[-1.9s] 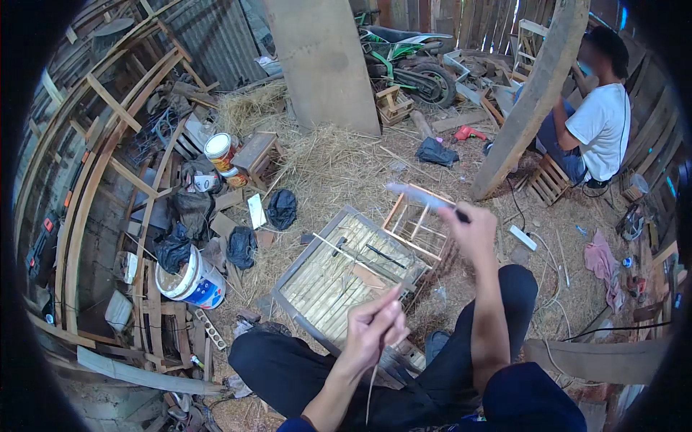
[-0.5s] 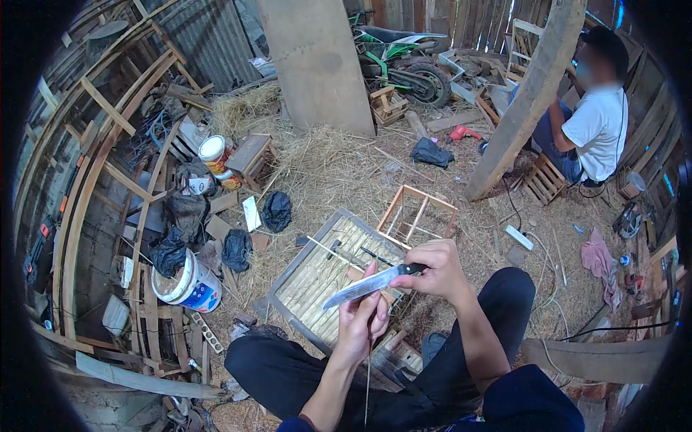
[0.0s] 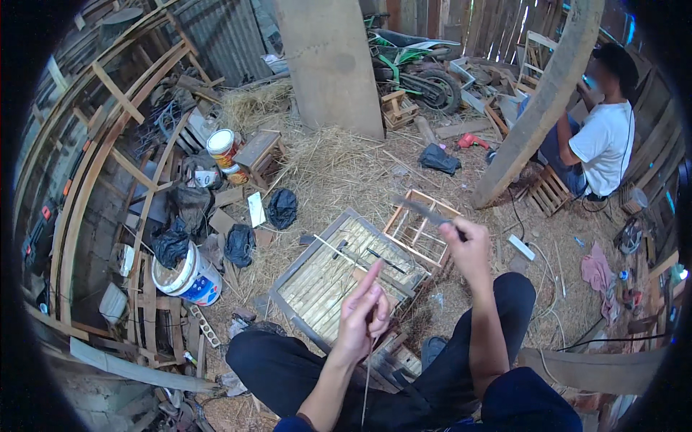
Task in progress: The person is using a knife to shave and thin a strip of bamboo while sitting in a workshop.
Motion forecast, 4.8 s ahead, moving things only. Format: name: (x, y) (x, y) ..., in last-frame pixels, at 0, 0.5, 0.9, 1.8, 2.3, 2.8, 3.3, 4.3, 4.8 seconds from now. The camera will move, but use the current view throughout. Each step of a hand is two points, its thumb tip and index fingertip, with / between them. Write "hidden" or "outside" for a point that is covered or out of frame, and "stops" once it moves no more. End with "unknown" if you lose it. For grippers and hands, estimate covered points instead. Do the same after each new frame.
knife with black handle: (430, 216) (373, 287) (407, 230) (471, 194) (456, 202) (420, 231) (381, 235) (345, 279) (359, 246)
long thin bamboo strip: (370, 354) (366, 357) (376, 370) (373, 369) (274, 195) (315, 145) (294, 142) (396, 109) (361, 101)
left hand: (374, 290)/(377, 262) (372, 294)/(370, 266) (390, 306)/(394, 276) (419, 300)/(422, 281) (367, 235)/(378, 216) (391, 269)/(391, 256) (344, 260)/(353, 259) (355, 273)/(364, 265) (350, 257)/(364, 254)
right hand: (432, 229)/(445, 236) (387, 293)/(410, 278) (419, 241)/(434, 242) (452, 221)/(451, 227) (445, 235)/(445, 239) (408, 269)/(405, 279) (377, 271)/(366, 272) (368, 276)/(370, 251) (381, 242)/(385, 218)

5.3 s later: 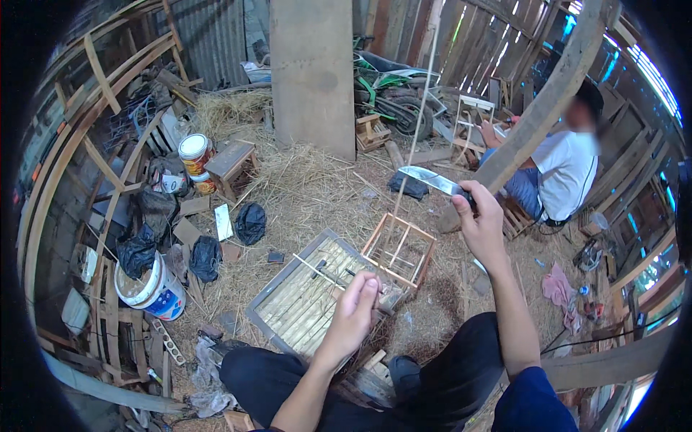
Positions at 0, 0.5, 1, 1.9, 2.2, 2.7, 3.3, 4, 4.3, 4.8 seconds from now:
knife with black handle: (438, 183) (397, 211) (351, 274) (347, 295) (348, 305) (402, 198) (394, 205) (375, 228) (337, 291) (347, 306)
long thin bamboo strip: (416, 135) (385, 140) (364, 155) (379, 153) (402, 149) (391, 190) (389, 171) (382, 161) (356, 167) (385, 154)
left hand: (375, 280)/(382, 291) (356, 269)/(368, 276) (350, 275)/(357, 276) (362, 285)/(368, 280) (365, 295)/(371, 293) (375, 308)/(382, 312) (355, 293)/(364, 300) (351, 289)/(361, 298) (345, 287)/(356, 293) (360, 304)/(365, 295)
right hand: (453, 196)/(460, 189) (413, 226)/(421, 215) (375, 275)/(375, 260) (370, 294)/(370, 274) (367, 302)/(371, 278) (408, 222)/(412, 215) (412, 214)/(417, 209) (393, 237)/(398, 226) (358, 290)/(359, 272) (368, 305)/(370, 281)

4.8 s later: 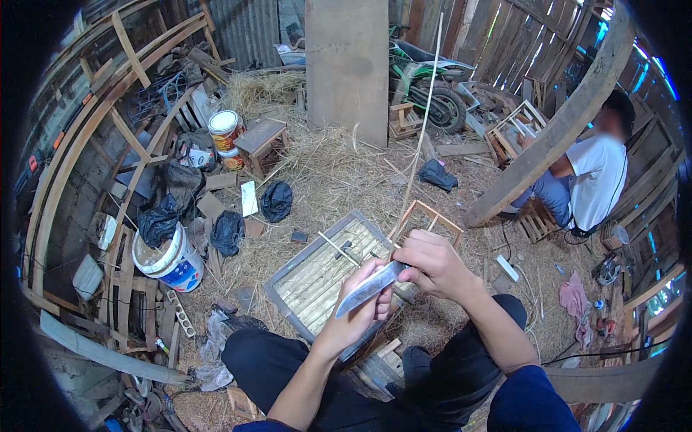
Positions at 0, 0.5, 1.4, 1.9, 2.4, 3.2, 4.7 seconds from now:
knife with black handle: (372, 285) (387, 278) (434, 202) (415, 226) (378, 271) (434, 203) (373, 269)
long thin bamboo strip: (423, 132) (423, 132) (399, 133) (400, 134) (425, 131) (429, 178) (440, 126)
left hand: (386, 284)/(392, 275) (396, 277)/(399, 285) (385, 266)/(395, 270) (389, 263)/(397, 265) (391, 272)/(391, 262) (403, 287)/(410, 286) (386, 271)/(390, 261)
right hand: (394, 285)/(398, 261) (408, 276)/(415, 248) (449, 214)/(457, 207) (430, 237)/(439, 222) (402, 274)/(409, 256) (456, 211)/(461, 208) (392, 272)/(401, 252)

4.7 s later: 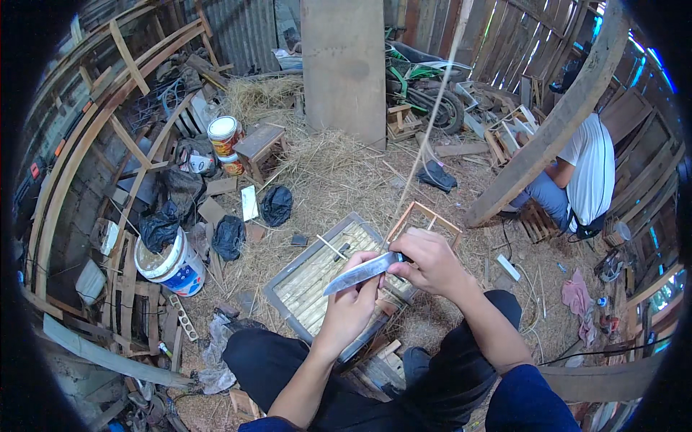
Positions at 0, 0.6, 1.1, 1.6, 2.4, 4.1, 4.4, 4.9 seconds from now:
knife with black handle: (367, 270) (368, 275) (371, 293) (397, 255) (393, 222) (382, 265) (433, 204) (425, 225)
long thin bamboo strip: (430, 127) (430, 131) (460, 130) (419, 134) (404, 135) (413, 135) (431, 138) (425, 141)
left hand: (380, 272)/(383, 262) (384, 273)/(387, 266) (389, 289)/(391, 273) (389, 291)/(394, 287) (374, 265)/(384, 266) (383, 274)/(388, 278) (391, 282)/(396, 289) (386, 284)/(395, 287)
right hand: (385, 273)/(394, 253) (387, 280)/(398, 257) (393, 293)/(402, 267) (422, 250)/(433, 231) (407, 231)/(417, 217) (400, 263)/(413, 241) (444, 214)/(452, 205) (434, 233)/(446, 214)

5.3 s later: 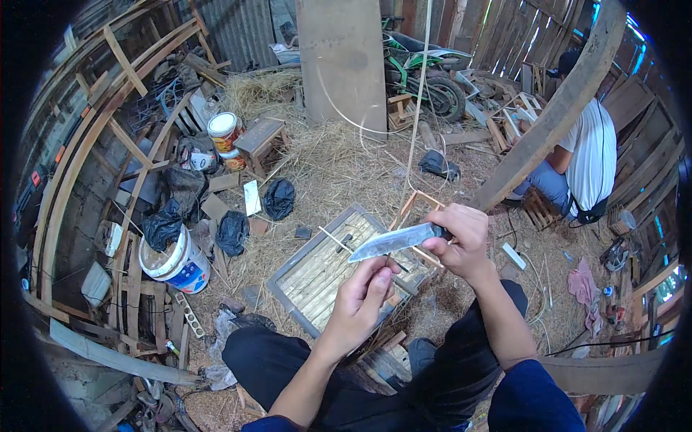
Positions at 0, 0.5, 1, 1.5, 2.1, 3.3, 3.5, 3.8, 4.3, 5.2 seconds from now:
knife with black handle: (399, 239) (384, 258) (382, 262) (375, 270) (383, 256) (366, 256) (360, 260) (366, 250) (387, 227) (376, 237)
long thin bamboo strip: (416, 124) (417, 126) (418, 126) (414, 127) (406, 127) (400, 122) (408, 121) (407, 123) (395, 119) (380, 123)
left hand: (386, 270)/(395, 269) (385, 276)/(394, 264) (388, 274)/(395, 268) (393, 277)/(393, 276) (391, 274)/(393, 277) (379, 261)/(377, 244) (377, 261)/(375, 244) (374, 261)/(380, 260) (372, 260)/(375, 243) (371, 253)/(381, 237)
right hand: (413, 246)/(428, 222) (402, 264)/(415, 234) (401, 266)/(412, 237) (395, 273)/(406, 243) (406, 257)/(418, 227) (387, 262)/(397, 235) (385, 266)/(396, 246) (396, 254)/(407, 237) (408, 241)/(421, 228) (405, 238)/(415, 221)

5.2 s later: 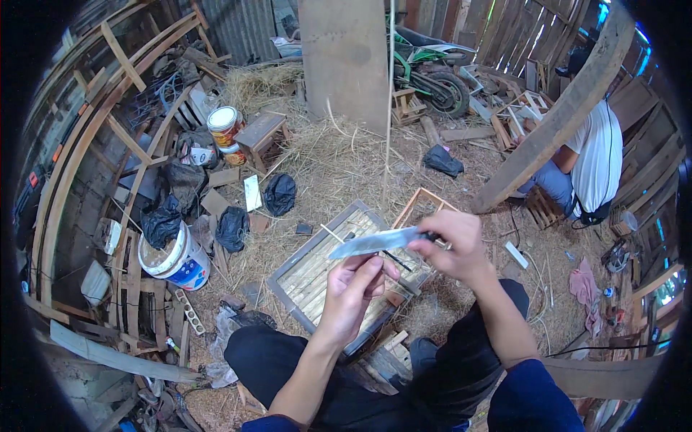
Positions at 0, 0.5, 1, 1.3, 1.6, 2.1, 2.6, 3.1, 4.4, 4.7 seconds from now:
knife with black handle: (383, 240) (373, 255) (383, 261) (391, 257) (395, 245) (435, 187) (411, 210) (392, 233) (421, 207) (404, 218)
long thin bamboo strip: (389, 121) (410, 120) (434, 119) (436, 120) (424, 119) (417, 118) (378, 115) (378, 117) (425, 147) (406, 132)
left hand: (378, 258)/(388, 240) (384, 259)/(383, 238) (390, 265)/(388, 246) (394, 264)/(393, 248) (389, 263)/(391, 251) (385, 264)/(390, 247) (378, 256)/(381, 237) (369, 257)/(365, 225) (394, 272)/(396, 246) (385, 258)/(384, 232)
right hand: (412, 241)/(423, 224) (403, 260)/(410, 246) (406, 259)/(414, 242) (413, 251)/(424, 234) (418, 236)/(430, 222) (452, 198)/(465, 191) (432, 217)/(447, 205) (415, 238)/(431, 223) (439, 213)/(450, 201) (422, 225)/(434, 211)

